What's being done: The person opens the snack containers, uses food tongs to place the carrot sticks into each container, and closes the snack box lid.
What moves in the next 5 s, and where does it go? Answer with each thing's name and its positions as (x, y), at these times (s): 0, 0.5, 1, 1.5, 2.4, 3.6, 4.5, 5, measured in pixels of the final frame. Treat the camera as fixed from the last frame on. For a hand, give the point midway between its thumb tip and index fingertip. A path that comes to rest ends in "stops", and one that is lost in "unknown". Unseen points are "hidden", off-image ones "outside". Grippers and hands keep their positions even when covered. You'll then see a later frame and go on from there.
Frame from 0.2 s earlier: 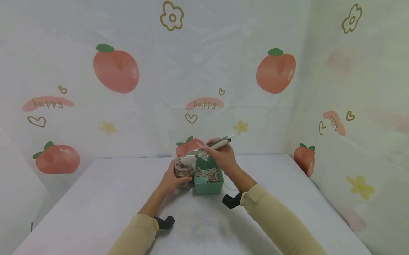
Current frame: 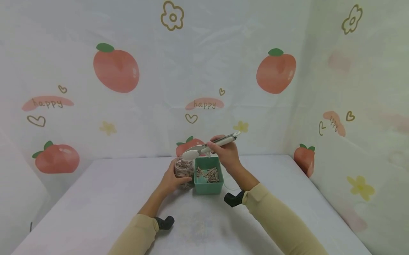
metal food tongs with white tips: (209, 147) (212, 147) (208, 148) (211, 147) (234, 146) (253, 153) (258, 161) (263, 165)
right hand: (206, 143) (210, 143) (205, 145) (209, 143) (233, 143) (252, 150) (260, 158) (269, 163)

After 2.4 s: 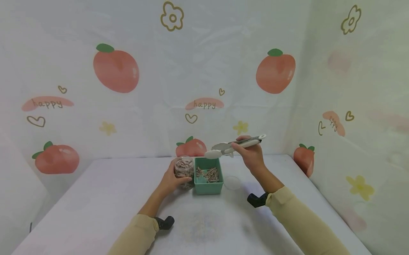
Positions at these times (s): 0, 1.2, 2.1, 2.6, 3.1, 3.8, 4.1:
metal food tongs with white tips: (234, 146) (253, 153) (258, 161) (263, 165) (264, 174) (267, 178) (267, 178)
right hand: (232, 143) (252, 150) (260, 158) (269, 163) (277, 175) (279, 178) (275, 174)

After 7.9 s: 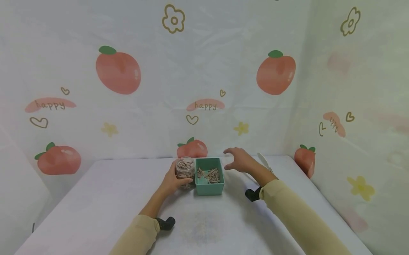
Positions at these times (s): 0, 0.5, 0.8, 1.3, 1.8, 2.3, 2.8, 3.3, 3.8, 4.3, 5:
clear round plastic lid: (228, 160) (217, 152) (210, 152) (199, 157) (188, 163) (185, 163) stops
right hand: (223, 161) (210, 153) (204, 153) (192, 161) (184, 166) (180, 166) stops

